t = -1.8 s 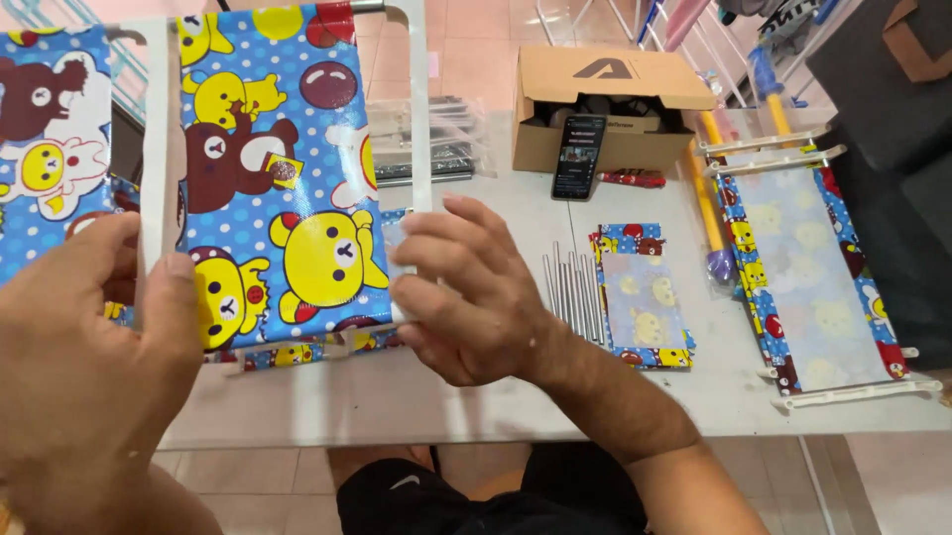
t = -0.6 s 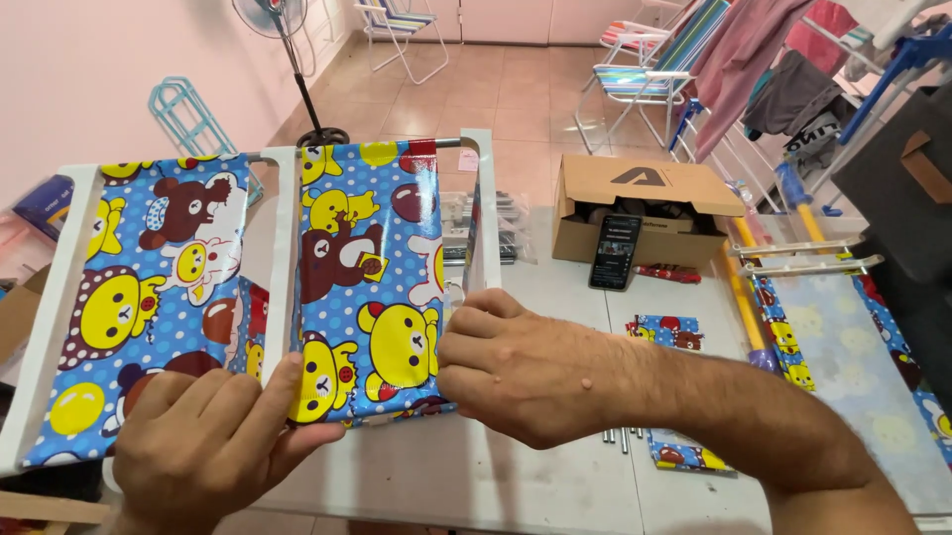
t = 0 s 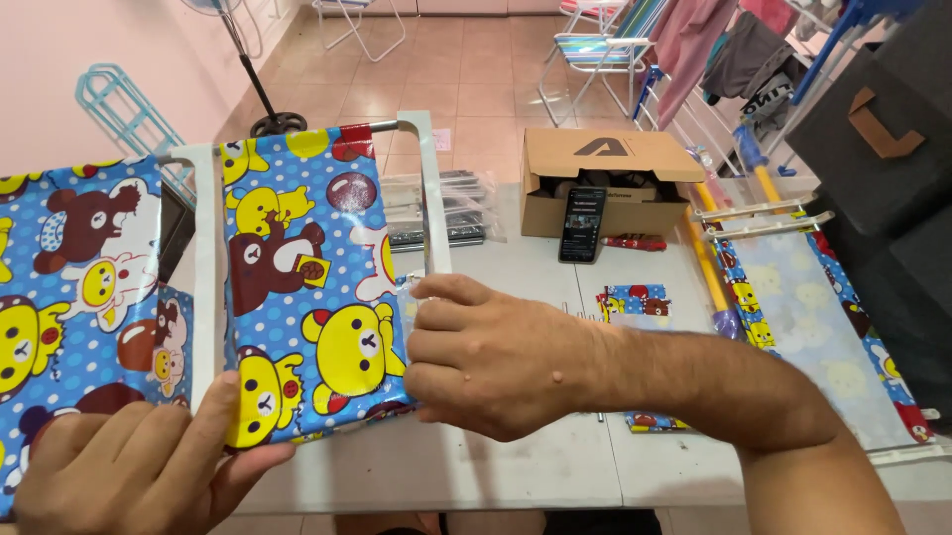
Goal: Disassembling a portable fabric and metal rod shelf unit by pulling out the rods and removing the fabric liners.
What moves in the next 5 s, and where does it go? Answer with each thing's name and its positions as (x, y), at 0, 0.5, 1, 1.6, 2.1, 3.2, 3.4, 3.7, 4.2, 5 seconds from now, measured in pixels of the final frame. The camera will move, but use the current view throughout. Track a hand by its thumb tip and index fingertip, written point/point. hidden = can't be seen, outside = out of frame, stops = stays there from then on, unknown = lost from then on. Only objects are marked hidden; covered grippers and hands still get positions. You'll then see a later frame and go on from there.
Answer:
cartoon-print fabric shelf unit: (201, 305) (197, 330) (195, 334) (212, 318) (230, 296) (280, 300) (272, 307) (264, 332) (278, 344) (132, 372)
fabric shelf tier with white ends: (431, 245) (432, 267) (423, 270) (409, 301) (446, 326) (421, 272) (416, 263) (431, 279) (426, 301) (418, 326)
small cartoon-print fabric liner: hidden hidden hidden (358, 442) (398, 376) hidden hidden (398, 471) (358, 481) (252, 354)
small cartoon-print fabric liner: (309, 282) (306, 311) (309, 317) (297, 298) (312, 218) (356, 195) (352, 200) (356, 214) (355, 223) (367, 289)
left hand: (293, 452)/(222, 387) (282, 494)/(214, 412) (287, 492)/(218, 418) (229, 462)/(181, 414) (346, 424)/(335, 430) (410, 399)/(378, 402) (391, 388)/(380, 403) (387, 419)/(390, 407) (343, 520)/(327, 518) (156, 431)/(127, 402)
right hand: (419, 402)/(434, 381) (420, 421)/(432, 418) (418, 426)/(444, 414) (492, 414)/(445, 326) (437, 449)/(455, 378) (406, 402)/(410, 388) (403, 411)/(423, 390) (416, 427)/(422, 418) (437, 453)/(432, 434) (476, 472)/(444, 391)

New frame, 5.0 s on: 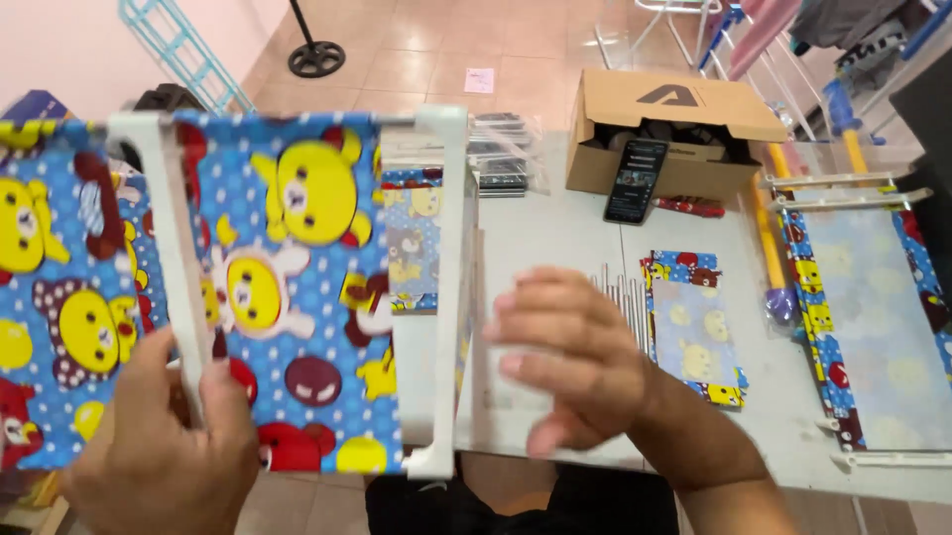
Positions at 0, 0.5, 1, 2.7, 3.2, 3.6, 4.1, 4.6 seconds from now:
cartoon-print fabric shelf unit: (178, 297) (261, 185) (248, 187) (343, 274) (343, 274) (343, 274) (286, 326) (290, 306)
fabric shelf tier with white ends: (466, 282) (470, 153) (468, 181) (912, 331) (875, 307) stops
small cartoon-print fabric liner: (290, 290) (370, 158) (359, 164) (394, 285) (394, 285) (394, 285) (431, 352) (487, 409)
small cartoon-print fabric liner: (412, 238) (364, 327) (362, 330) hidden hidden hidden (393, 193) (401, 184)
short metal rod: hidden hidden hidden hidden hidden hidden (507, 244) (382, 406)
short metal rod: hidden hidden hidden hidden hidden hidden (508, 452) (425, 456)
left hand: (203, 361)/(175, 330) (256, 207)/(236, 215) (239, 210)/(222, 222) (330, 242)/(329, 232) unknown
right hand: (529, 446)/(500, 358) (430, 311)/(466, 281) (464, 290)/(437, 290) outside (825, 437)/(869, 428) (765, 397)/(802, 384) (480, 414)/(468, 363) (533, 404)/(530, 396)

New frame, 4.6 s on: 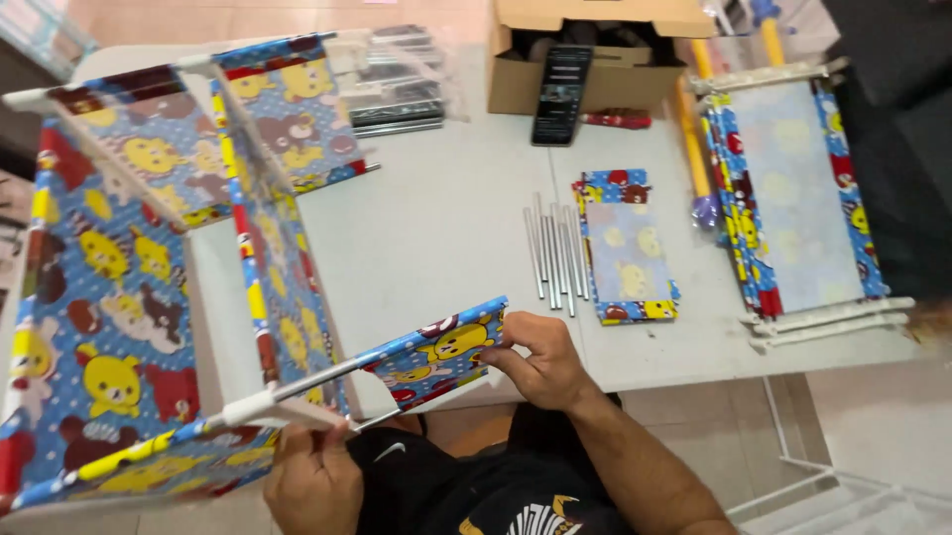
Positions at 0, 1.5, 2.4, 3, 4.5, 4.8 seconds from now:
cartoon-print fabric shelf unit: (186, 282) (261, 266) (261, 266) (261, 266) (224, 290) (214, 264)
small cartoon-print fabric liner: (439, 357) (692, 227) (596, 270) (635, 262) (658, 260) (658, 260)
small cartoon-print fabric liner: (295, 116) (299, 109) (299, 109) (299, 109) outside (146, 117)
short metal rod: (320, 377) (378, 403) (378, 403) (378, 403) (442, 477) (414, 327)
short metal rod: (379, 418) (429, 383) (429, 383) (429, 383) (444, 328) (400, 165)
right hand: (484, 349)/(479, 341) (740, 450)/(704, 466) (603, 339)/(598, 339) (695, 313)/(684, 311) (509, 443)/(510, 443) (457, 323)/(452, 318)

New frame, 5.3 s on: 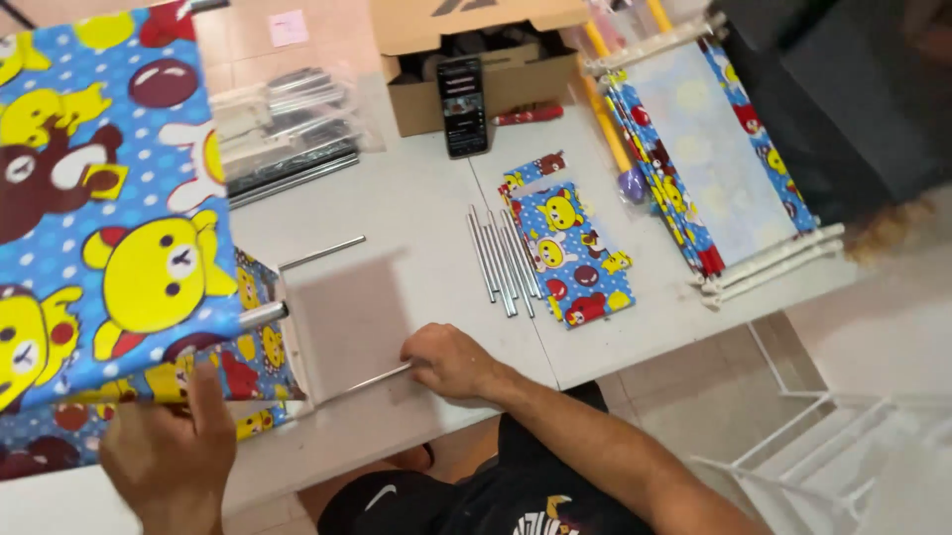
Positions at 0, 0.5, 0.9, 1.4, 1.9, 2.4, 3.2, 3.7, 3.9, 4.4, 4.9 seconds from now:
cartoon-print fabric shelf unit: (149, 357) outside outside outside (68, 293) (88, 290) outside (63, 332) (91, 334) (52, 336) (85, 321)
small cartoon-print fabric liner: (112, 201) (106, 205) (112, 179) (334, 147) (619, 172) (509, 299) stops
short metal rod: (263, 314) (323, 279) (317, 270) (155, 342) (132, 390) (136, 359) outside outside (375, 316) (406, 317) (406, 317)
short metal rod: (369, 382) (333, 391) (333, 391) (333, 391) (333, 391) (333, 391) (333, 391) (333, 391) (333, 391) (333, 391) (361, 375)
short metal rod: (323, 253) (304, 257) (288, 260) (264, 265) stops
left hand: (198, 366)/(173, 381) outside (46, 321)/outside (14, 340)/outside (10, 359)/outside (45, 342)/outside outside outside outside (208, 434)/(199, 426) (312, 386)/(301, 399)
right hand: (413, 374)/(405, 361) (271, 191)/(280, 141) (197, 202)/(216, 165) (392, 145)/(409, 107) (686, 157)/(667, 100) (561, 233)/(580, 200) outside/(55, 361) (203, 284)/(243, 276) (403, 268)/(401, 239) (434, 303)/(437, 280) (347, 401)/(343, 386)

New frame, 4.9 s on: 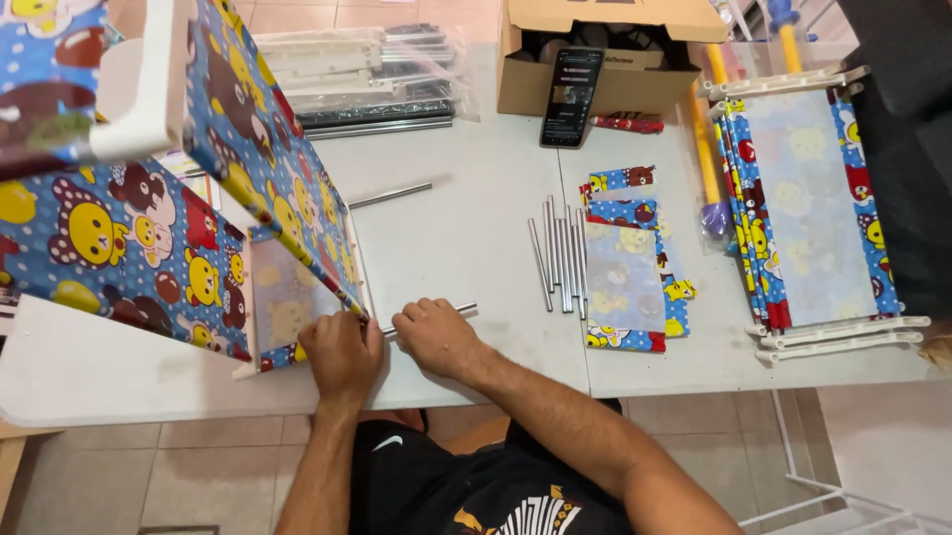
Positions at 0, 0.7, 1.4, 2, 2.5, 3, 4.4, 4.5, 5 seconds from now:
cartoon-print fabric shelf unit: (201, 208) (209, 203) (208, 207) (239, 219) (248, 229) (243, 243) stops
short metal rod: (431, 320) (441, 338) (478, 282) (510, 268) stops
short metal rod: (391, 195) (391, 195) (391, 195) (414, 318) (436, 367) (444, 361) (449, 359) (450, 358) (436, 361)
left hand: (373, 322)/(360, 331) (383, 331)/(364, 347) (371, 335)/(354, 350) (309, 347)/(317, 357) (359, 328)/(332, 335) (383, 388)/(372, 375) (398, 378)/(381, 381) (398, 378)/(379, 380) (401, 383)/(384, 388)
right hand: (401, 344)/(400, 329) (383, 359)/(400, 355) (461, 283)/(467, 270) (420, 318)/(434, 290) (412, 374)/(415, 371) (401, 380)/(415, 373) (415, 387)/(422, 374) (413, 385)/(422, 374) (401, 386)/(417, 396)

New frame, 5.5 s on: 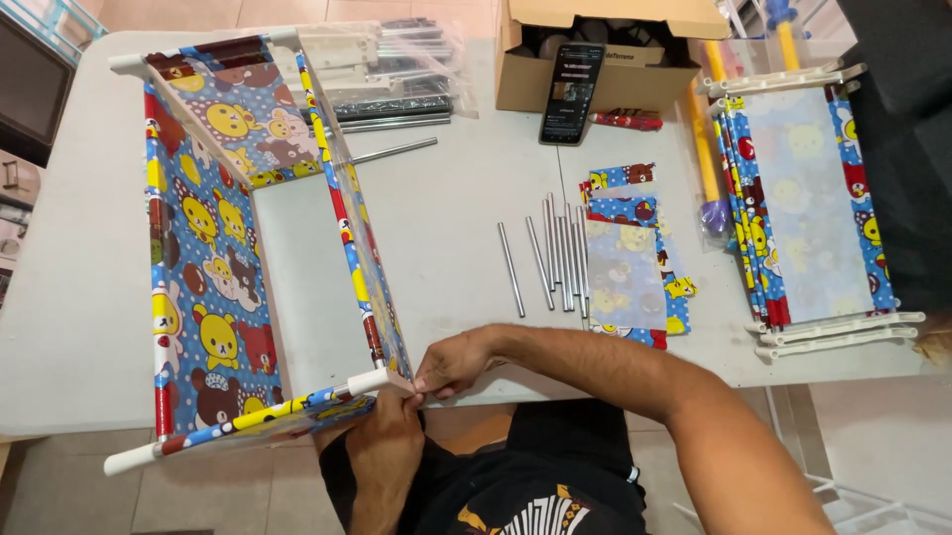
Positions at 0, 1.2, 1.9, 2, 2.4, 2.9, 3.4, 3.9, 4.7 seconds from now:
cartoon-print fabric shelf unit: (260, 260) (184, 282) (111, 201) (114, 193) (140, 168) (185, 178) (187, 233) (187, 233) hidden
short metal rod: (446, 374) (458, 374) (429, 239) (421, 223) (406, 175) (424, 181) (554, 234) hidden hidden
left hand: (411, 395)/(402, 398) (379, 404)/(350, 391) (217, 290)/(225, 286) (211, 270)/(234, 257) (220, 202)/(222, 214) (235, 186)/(238, 210) (251, 386)/(206, 371) (496, 368)/(476, 328) (519, 329)/(495, 291)
right hand: (412, 392)/(430, 407) (403, 412)/(394, 391) (274, 291)/(321, 289) (251, 286)/(311, 262) (245, 253)/(325, 210) (294, 239)/(363, 211) (540, 217)/(543, 194) (565, 249)/(573, 216) (864, 350)/(902, 348)

